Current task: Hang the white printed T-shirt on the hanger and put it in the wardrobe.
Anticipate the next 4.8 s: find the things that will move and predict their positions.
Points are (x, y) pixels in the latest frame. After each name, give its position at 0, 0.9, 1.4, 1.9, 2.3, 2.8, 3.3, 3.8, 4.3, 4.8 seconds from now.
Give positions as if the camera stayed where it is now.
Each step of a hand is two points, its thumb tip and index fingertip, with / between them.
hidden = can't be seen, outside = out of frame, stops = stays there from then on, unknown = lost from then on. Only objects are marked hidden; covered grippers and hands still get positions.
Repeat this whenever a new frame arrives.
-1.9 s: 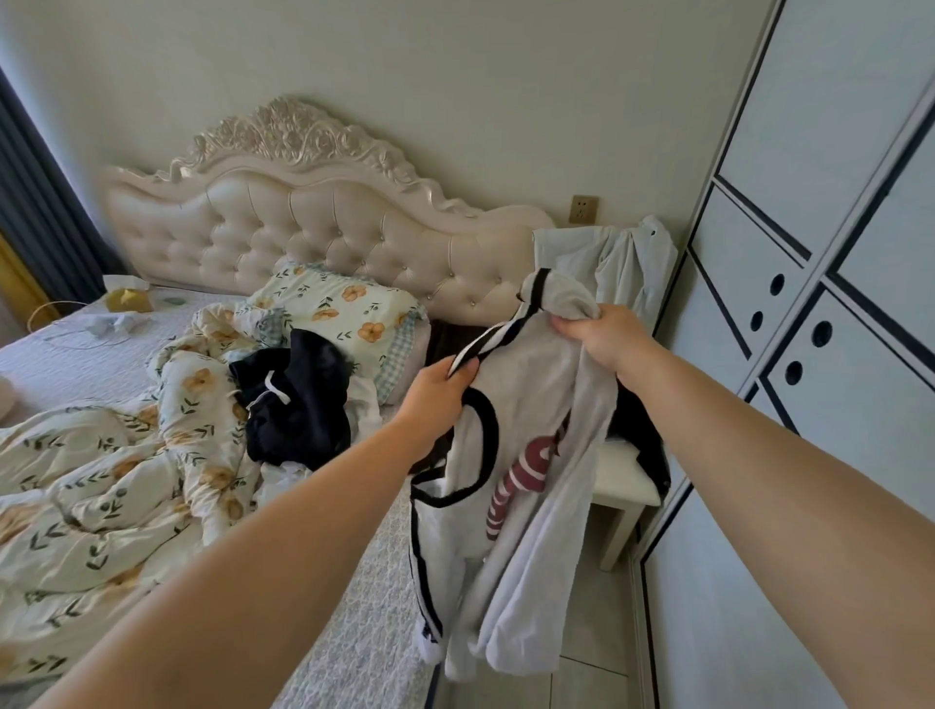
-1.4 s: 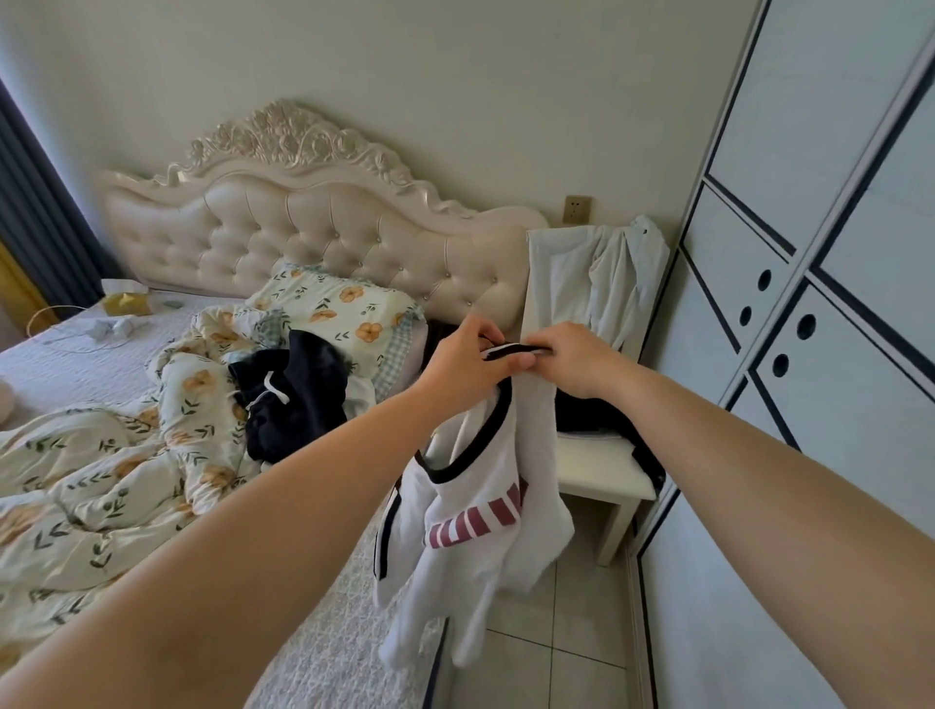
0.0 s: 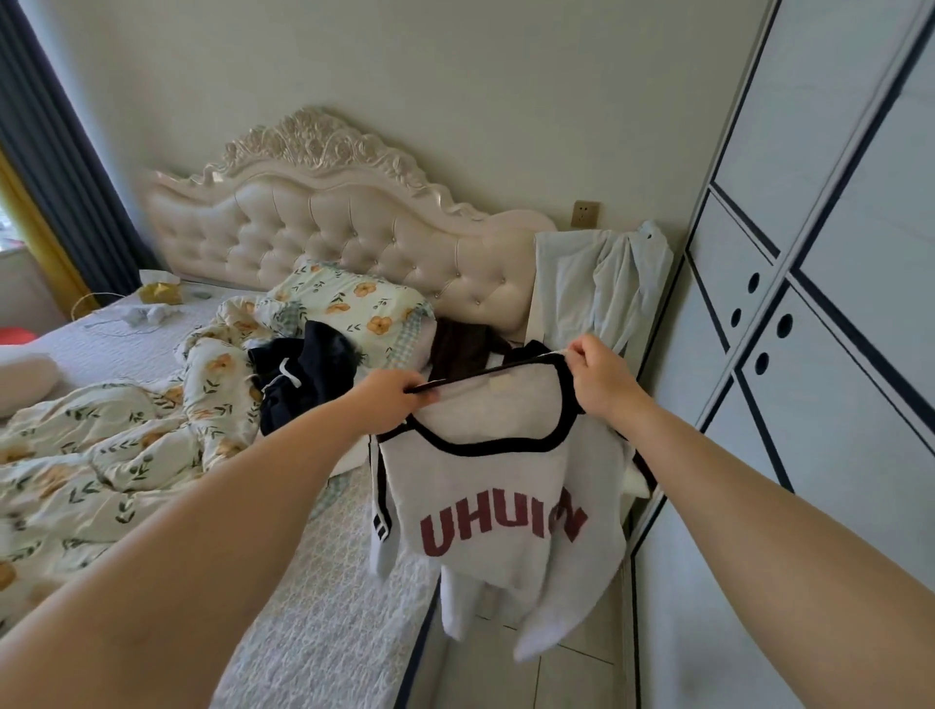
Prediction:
white T-shirt with red lettering and black trim: (497, 504) (510, 658) outside hidden hidden hidden hidden hidden hidden hidden
left hand: (437, 391)/(416, 407) (521, 358)/(514, 384) (855, 411)/(730, 481) unknown
right hand: (569, 349)/(564, 364) (737, 492)/(741, 547) unknown

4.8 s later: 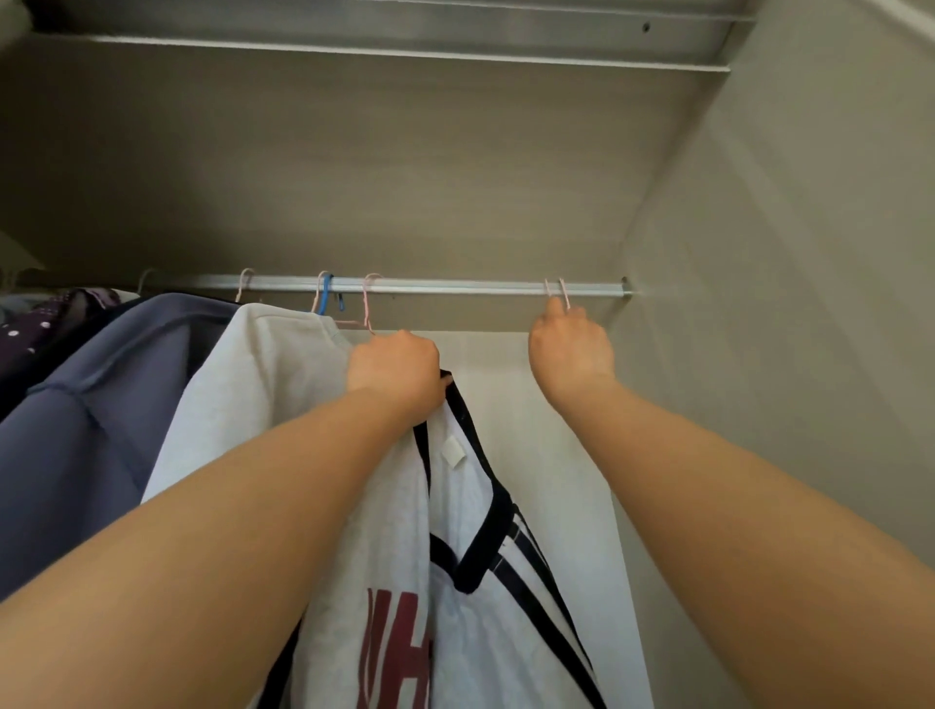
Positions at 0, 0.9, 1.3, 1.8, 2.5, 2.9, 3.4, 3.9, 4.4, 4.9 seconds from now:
white T-shirt with red lettering and black trim: (438, 585) (432, 611) (436, 693) outside outside hidden hidden hidden hidden hidden
pink wire hanger: (548, 292) (530, 358) (518, 430) (490, 515) outside outside hidden hidden hidden hidden
left hand: (445, 366)/(415, 370) (446, 407)/(419, 411) (451, 433)/(432, 432) (472, 490)/(457, 496) outside outside unknown
right hand: (556, 335)/(548, 327) (597, 359)/(596, 355) (621, 468)/(634, 475) (655, 562)/(657, 574) outside outside unknown

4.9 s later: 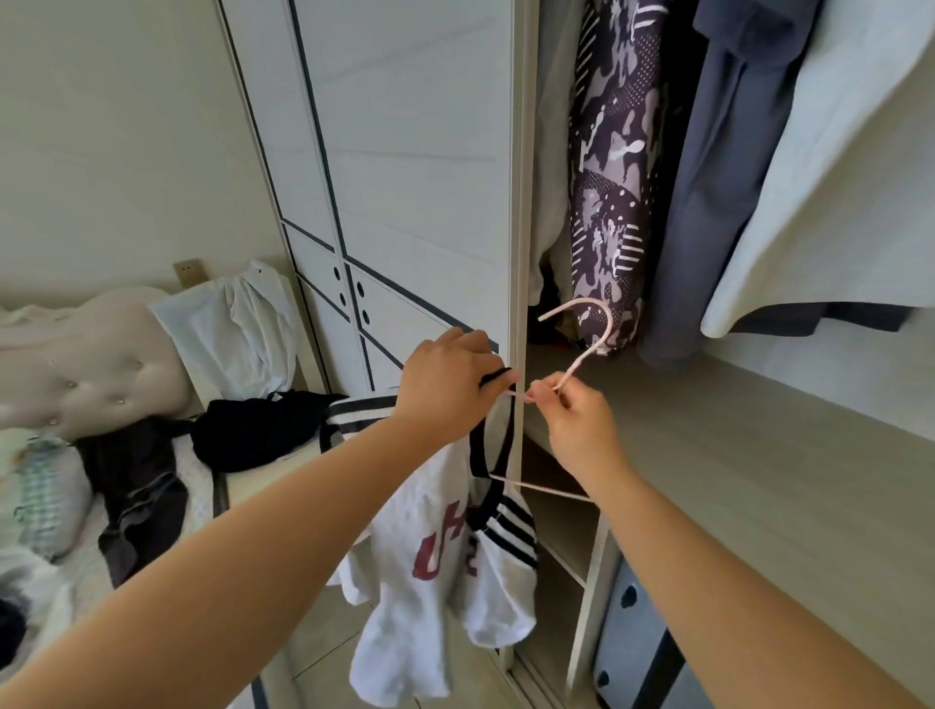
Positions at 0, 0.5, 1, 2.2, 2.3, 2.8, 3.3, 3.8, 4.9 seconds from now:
white T-shirt with red lettering and black trim: (435, 541) (465, 568) (495, 542) (475, 550) (475, 552) (491, 550) (509, 561) (530, 557) (533, 561)
pink wire hanger: (526, 424) (537, 438) (553, 416) (525, 390) (510, 387) (489, 429) (488, 447) (501, 414) (509, 400)
left hand: (515, 362)/(500, 366) (491, 400)/(472, 415) (534, 383)/(532, 389) (475, 388)/(490, 391) (462, 387)/(475, 389) (442, 436)/(452, 420) (445, 457)/(457, 441) (465, 423)/(469, 422) (468, 401)/(468, 418)
right hand: (534, 380)/(522, 398) (553, 386)/(539, 405) (572, 392)/(560, 379) (525, 508)/(520, 509) (532, 506)/(528, 506) (598, 465)/(588, 463) (638, 441)/(645, 446) (597, 417)/(607, 427) (571, 411)/(560, 406)

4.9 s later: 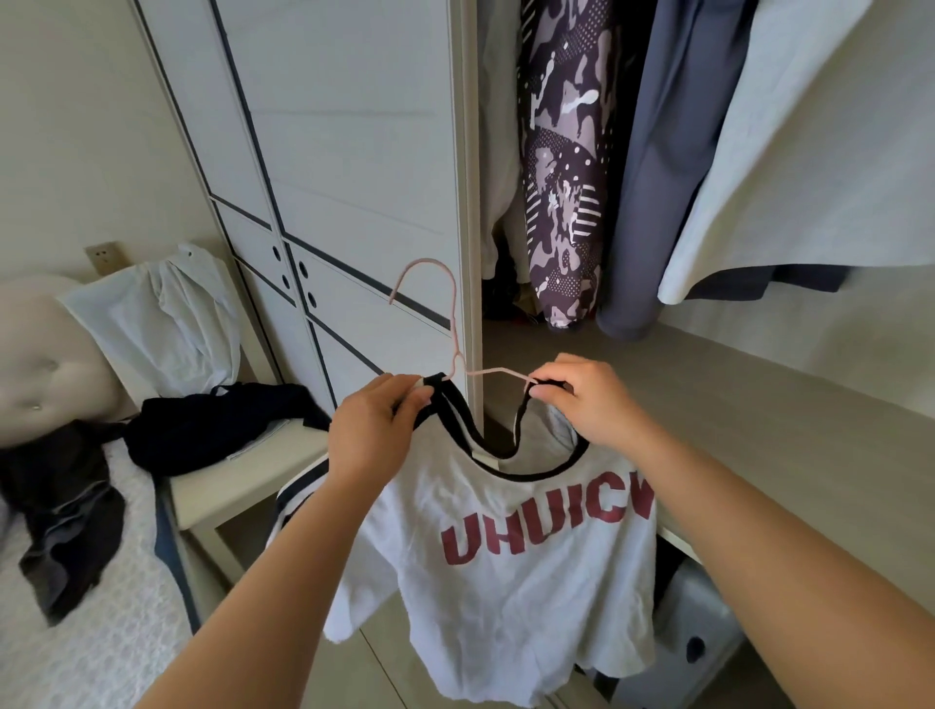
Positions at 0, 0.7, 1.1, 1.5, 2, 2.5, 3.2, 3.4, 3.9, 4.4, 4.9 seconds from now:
white T-shirt with red lettering and black trim: (497, 548) (506, 493) (521, 503) (495, 514) (456, 510) (446, 502) (464, 507) (451, 502) (441, 492) (468, 499) (492, 496)
pink wire hanger: (465, 380) (503, 326) (488, 325) (466, 340) (451, 340) (401, 331) (441, 362) (421, 345) (397, 322) (445, 321) (517, 304)
left hand: (420, 384)/(422, 402) (357, 342)/(362, 375) (398, 345)/(401, 371) (378, 357)/(382, 376) (361, 357)/(360, 373) (315, 363)/(322, 374) (346, 369)/(352, 372) (336, 369)/(339, 372) (315, 356)/(323, 359) (359, 350)/(365, 354) (407, 333)/(410, 344)
right hand: (531, 388)/(519, 383) (590, 335)/(575, 332) (596, 330)/(580, 332) (611, 380)/(604, 393) (577, 387)/(581, 403) (582, 388)/(564, 396) (591, 333)/(588, 355) (565, 342)/(560, 335) (632, 372)/(642, 386) (628, 312)/(623, 331) (543, 290)/(528, 301)

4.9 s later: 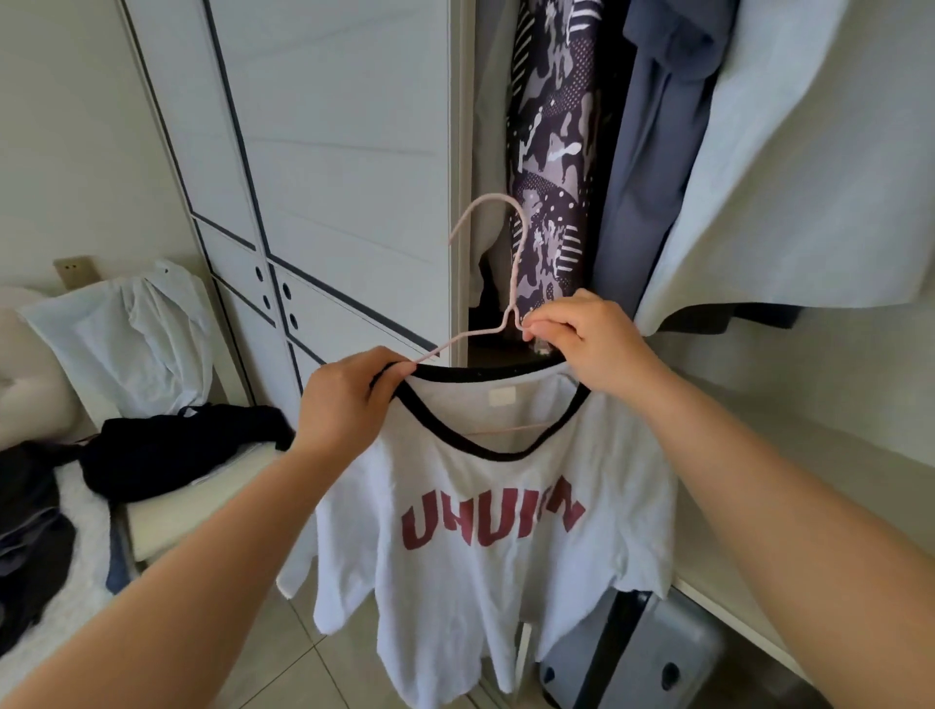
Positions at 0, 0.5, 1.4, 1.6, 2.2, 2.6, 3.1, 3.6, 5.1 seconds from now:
white T-shirt with red lettering and black trim: (482, 519) (563, 500) (760, 486) (806, 482) outside outside outside outside outside
pink wire hanger: (508, 333) (643, 273) outside outside outside outside outside outside outside
left hand: (403, 358)/(405, 368) (459, 302)/(462, 300) (667, 227)/(677, 219) (700, 215)/(723, 209) outside outside outside outside outside
right hand: (533, 321)/(518, 331) (656, 263)/(636, 280) outside outside outside outside outside outside outside

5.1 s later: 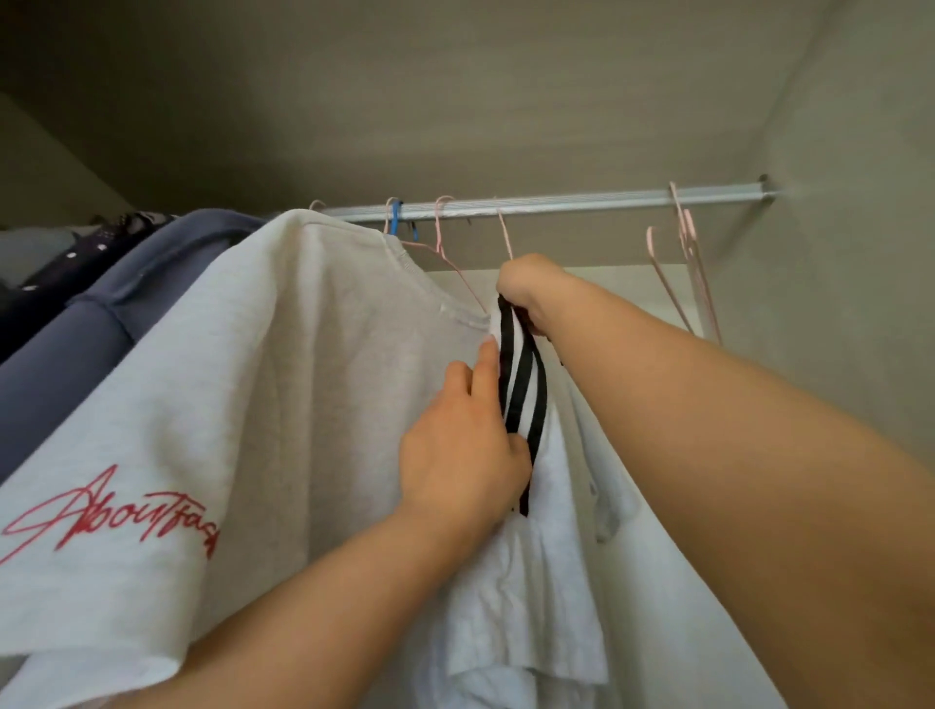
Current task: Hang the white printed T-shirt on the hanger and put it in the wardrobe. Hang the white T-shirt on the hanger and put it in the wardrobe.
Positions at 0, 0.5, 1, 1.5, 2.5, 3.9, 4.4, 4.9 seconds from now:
white T-shirt with red lettering and black trim: (541, 526) (490, 547) (492, 608) (492, 608) hidden hidden hidden hidden
pink wire hanger: (507, 246) (498, 238) (538, 282) hidden hidden hidden hidden hidden
left hand: (502, 420)/(489, 326) (487, 441)/(472, 363) outside/(422, 601) unknown
right hand: (514, 280)/(513, 279) (439, 266)/(439, 296) (455, 646)/(458, 577) unknown

